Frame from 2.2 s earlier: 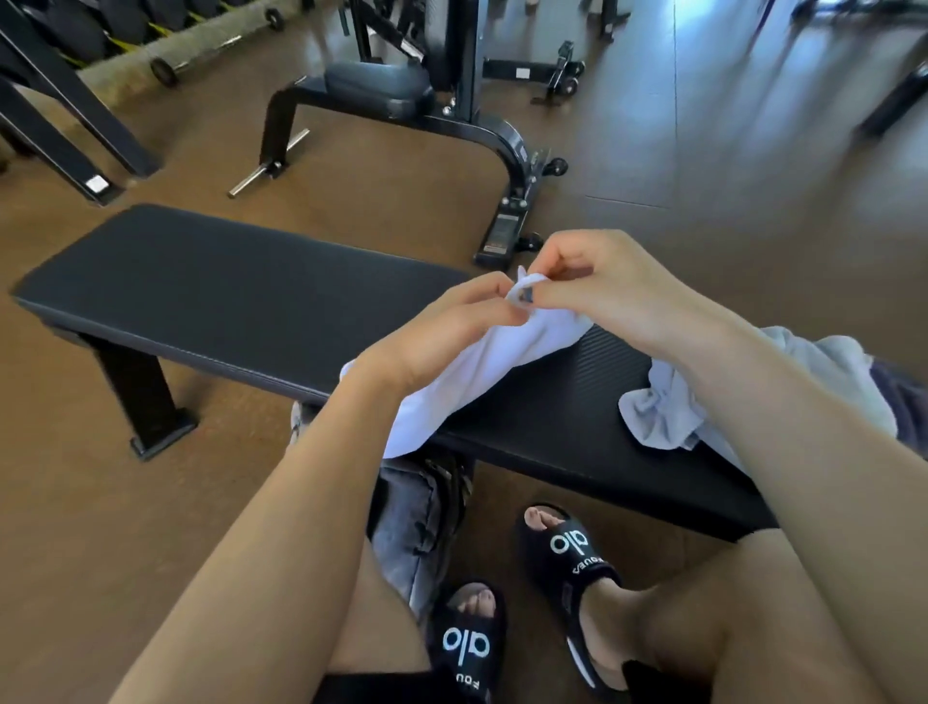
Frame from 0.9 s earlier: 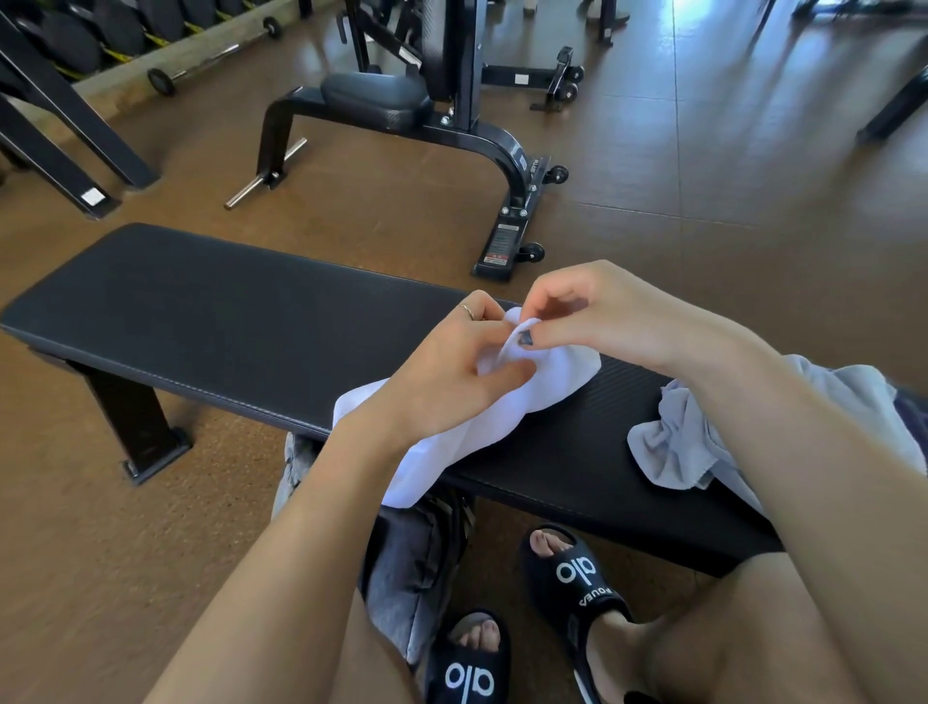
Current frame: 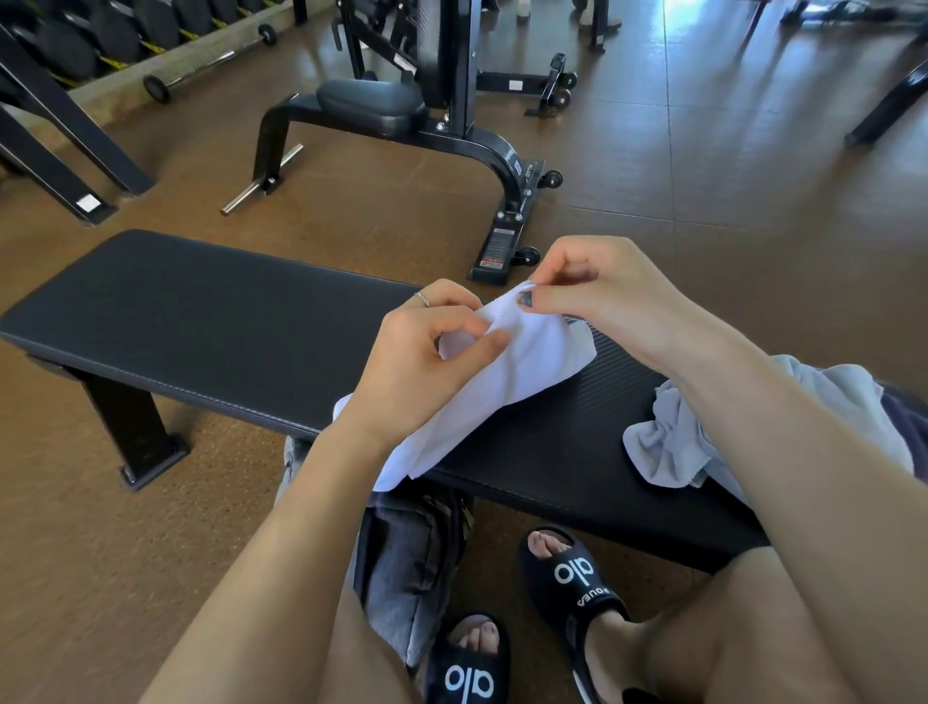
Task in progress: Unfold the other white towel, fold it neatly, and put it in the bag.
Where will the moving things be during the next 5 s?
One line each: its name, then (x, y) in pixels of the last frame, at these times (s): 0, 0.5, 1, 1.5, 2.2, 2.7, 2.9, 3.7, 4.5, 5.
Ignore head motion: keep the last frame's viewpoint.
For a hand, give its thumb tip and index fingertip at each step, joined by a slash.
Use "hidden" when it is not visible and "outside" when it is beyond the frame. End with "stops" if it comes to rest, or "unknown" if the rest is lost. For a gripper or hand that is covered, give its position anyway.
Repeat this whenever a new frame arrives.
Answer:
small white towel: (490, 383) (489, 360) (485, 353) (518, 363) (532, 362) (534, 348) (533, 347) (507, 352) (506, 311) (500, 302)
left hand: (498, 340)/(492, 356) (440, 343)/(418, 376) (361, 342)/(351, 366) (378, 380)/(368, 362) (515, 317)/(505, 314) (440, 364)/(434, 363) (403, 387)/(411, 383) (345, 328)/(351, 322) (342, 256)/(351, 258) (328, 229)/(339, 220)
right hand: (523, 301)/(537, 298) (567, 258)/(578, 257) (606, 243)/(614, 246) (600, 251)/(617, 246) (563, 263)/(582, 254) (606, 229)/(626, 226) (622, 226)/(638, 222) (659, 254)/(650, 238) (684, 200)/(672, 186) (685, 181)/(672, 183)

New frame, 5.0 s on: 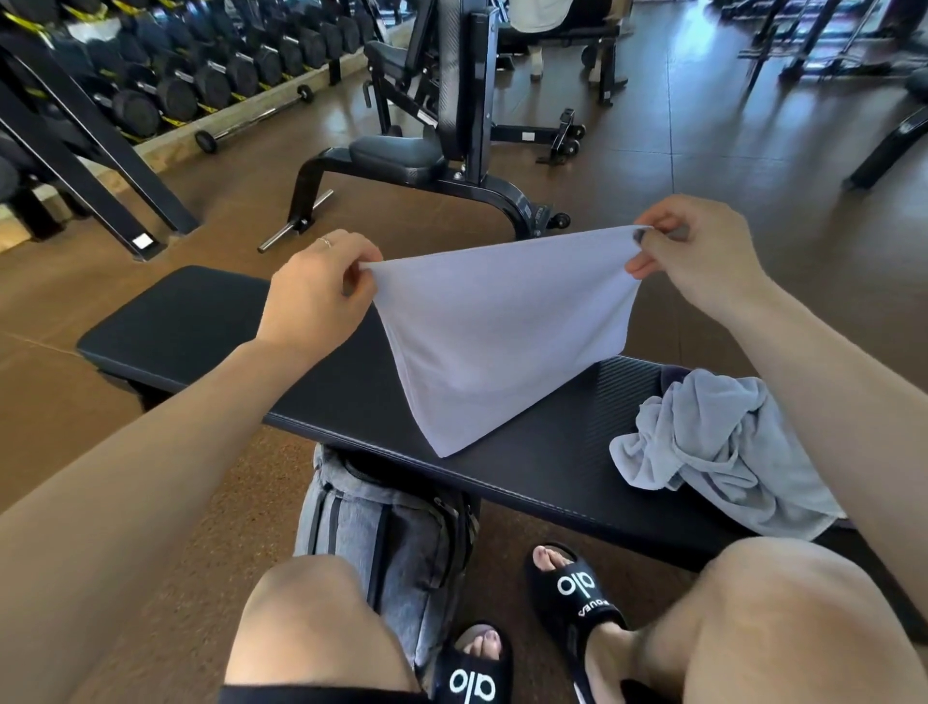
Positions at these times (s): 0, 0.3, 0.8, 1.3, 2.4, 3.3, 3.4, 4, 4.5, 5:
small white towel: (500, 327) (501, 289) (496, 341) (491, 389) stops
left hand: (365, 268)/(374, 261) (355, 206)/(367, 204) (359, 338)/(374, 331) (343, 417)/(355, 421) (499, 417)/(495, 371) (482, 338)/(474, 316) (479, 335)/(469, 312) (553, 457)/(528, 432) (543, 515)/(547, 490) (538, 483)/(526, 484)
right hand: (648, 232)/(638, 234) (638, 175)/(627, 174) (612, 366)/(606, 370) (564, 468)/(560, 468) (510, 371)/(516, 338) (506, 411)/(507, 369) (518, 413)/(523, 368) (546, 415)/(544, 365) (590, 354)/(607, 328) (611, 342)/(607, 329)

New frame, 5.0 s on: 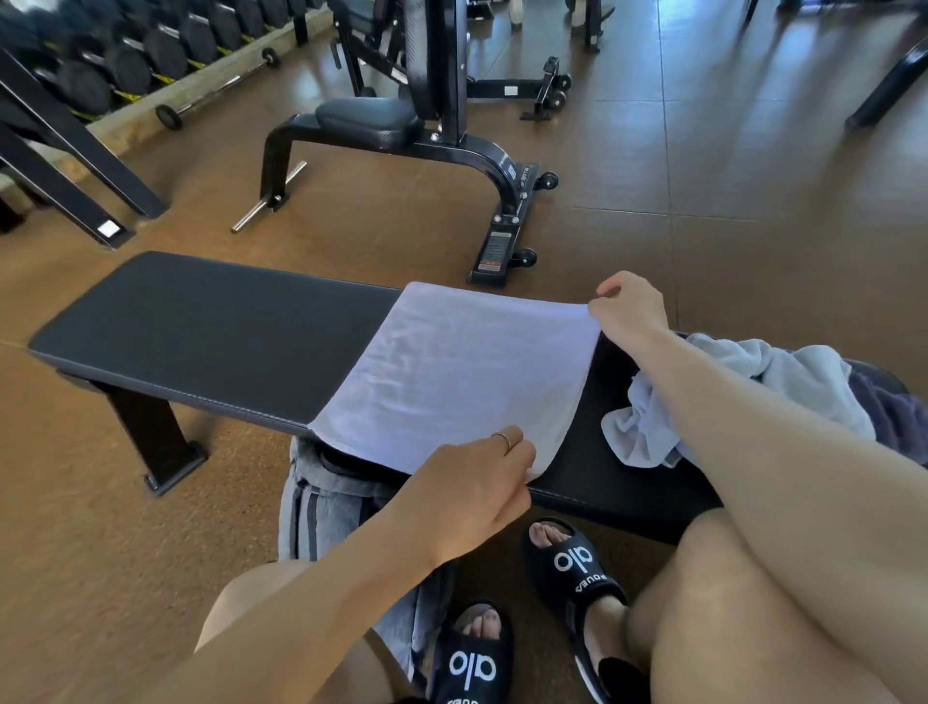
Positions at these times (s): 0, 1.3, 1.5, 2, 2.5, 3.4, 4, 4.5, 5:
small white towel: (467, 375) (414, 374) (414, 371) (409, 376) (409, 357) (436, 381) (441, 378) (443, 379) (445, 372)
left hand: (522, 470)/(511, 471) (307, 409)/(319, 421) (303, 403)/(311, 419) (311, 405)/(307, 407) (332, 398)/(319, 402) (416, 461)/(401, 442) (404, 458)/(388, 451) (414, 486)/(434, 404) (430, 474)/(434, 409)
right hand: (601, 309)/(596, 294) (459, 279)/(448, 282) (463, 269)/(447, 267) (453, 279)/(450, 274) (394, 482)/(370, 438) (491, 494)/(444, 443) (481, 490)/(441, 417) (489, 492)/(459, 398) (469, 499)/(438, 393)

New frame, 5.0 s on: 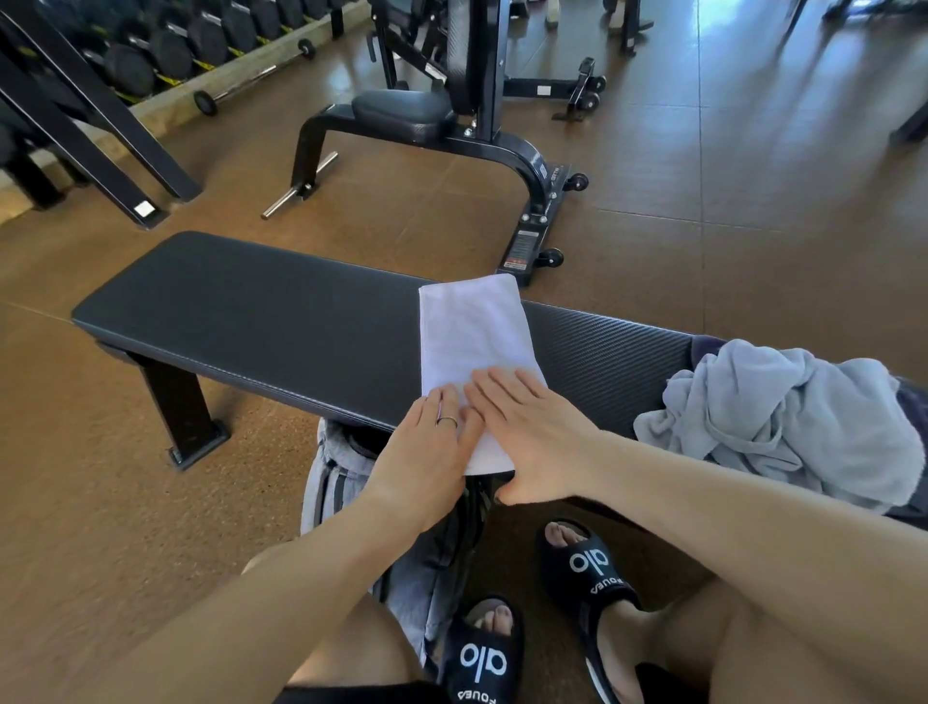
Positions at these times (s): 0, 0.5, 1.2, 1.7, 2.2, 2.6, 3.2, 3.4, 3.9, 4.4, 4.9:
small white towel: (480, 363) (477, 370) (481, 372) (481, 372) (482, 373) (479, 375) (476, 372) (474, 373) (466, 374) (464, 373) (458, 377)
left hand: (457, 464)/(464, 400) (459, 464)/(465, 408) (467, 463)/(470, 412) (423, 340)/(418, 330) (431, 325)/(425, 327) (421, 321)/(413, 316) (424, 336)/(408, 330) (424, 342)/(409, 336) (415, 358)/(399, 348) (425, 384)/(406, 373) (411, 392)/(406, 389)
right hand: (496, 491)/(470, 384) (474, 368)/(477, 336) (467, 337)/(469, 304) (447, 362)/(443, 325) (445, 364)/(442, 325) (450, 366)/(450, 327) (454, 356)/(453, 316) (453, 370)/(452, 330) (465, 368)/(472, 326) (464, 371)/(472, 330) (453, 379)/(455, 337)

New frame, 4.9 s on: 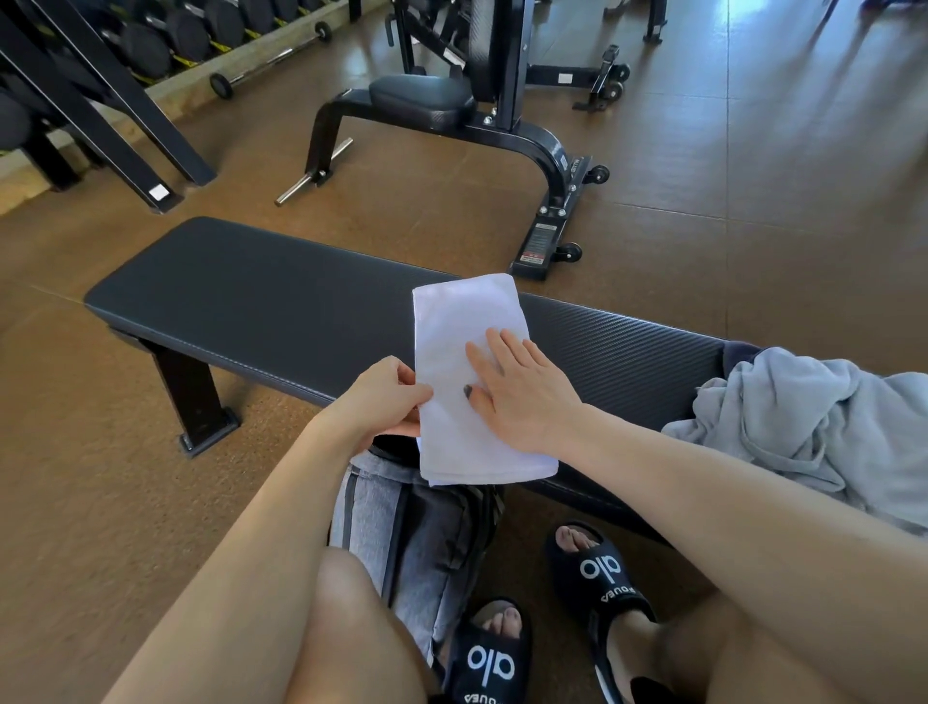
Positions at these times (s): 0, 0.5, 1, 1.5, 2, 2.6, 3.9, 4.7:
small white towel: (476, 377) (475, 378) (471, 378) (472, 378) (470, 376) (473, 372) (473, 361) (470, 358)
left hand: (426, 392)/(421, 387) (418, 387)/(417, 406) (412, 352)/(405, 362) (402, 347)/(399, 338) (424, 388)/(439, 366) (468, 470)/(473, 428) (452, 434)/(456, 434) (435, 386)/(433, 389)
right hand: (471, 380)/(473, 335) (472, 367)/(477, 325) (463, 354)/(473, 315) (447, 366)/(449, 325) (499, 425)/(477, 403) (512, 460)/(492, 432) (534, 409)/(540, 424) (525, 365)/(534, 376)

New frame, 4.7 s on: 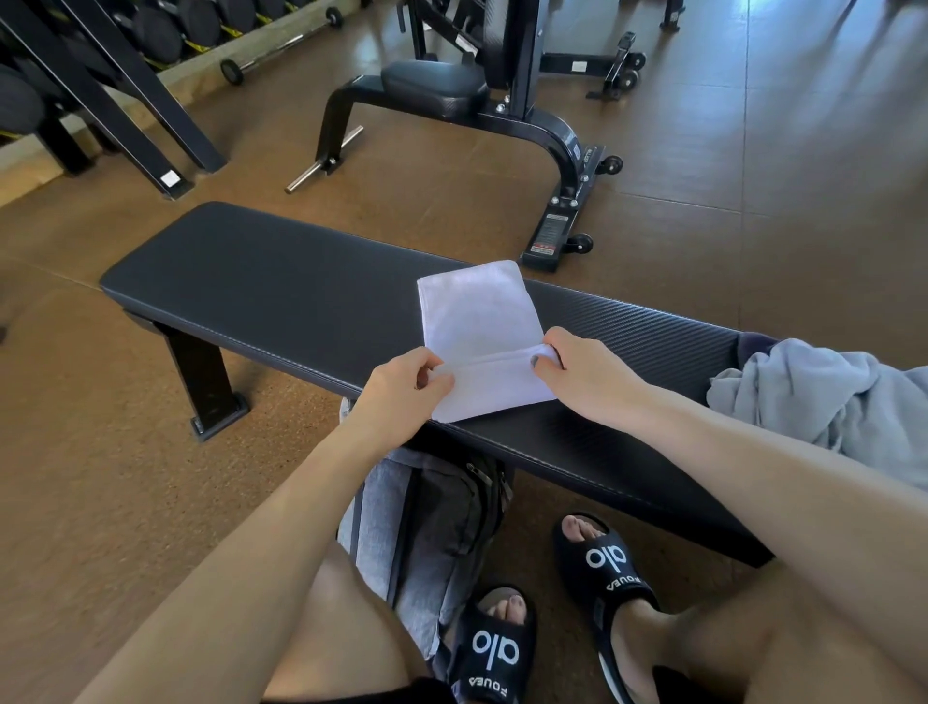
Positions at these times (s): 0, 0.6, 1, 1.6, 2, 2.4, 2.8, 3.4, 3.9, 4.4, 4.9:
small white towel: (483, 344) (485, 341) (485, 340) (485, 336) (484, 338) (481, 337) (480, 335) (486, 334) (484, 355) (484, 354) (479, 387)
left hand: (447, 371)/(445, 375) (447, 383)/(464, 360) (468, 420)/(471, 380) (438, 368)/(445, 366) (439, 348)/(433, 352) (442, 347)/(424, 325) (454, 401)/(457, 352) (459, 388)/(460, 342) (440, 341)/(433, 348) (441, 335)/(424, 338) (440, 361)/(421, 372)
right hand: (538, 352)/(546, 364) (548, 374)/(527, 358) (553, 403)/(525, 368) (554, 339)/(539, 339) (543, 328)/(546, 339) (544, 336)/(532, 315) (546, 379)/(523, 342) (543, 373)/(522, 336) (536, 339)/(530, 332) (531, 328)/(513, 329) (530, 369)/(513, 375)

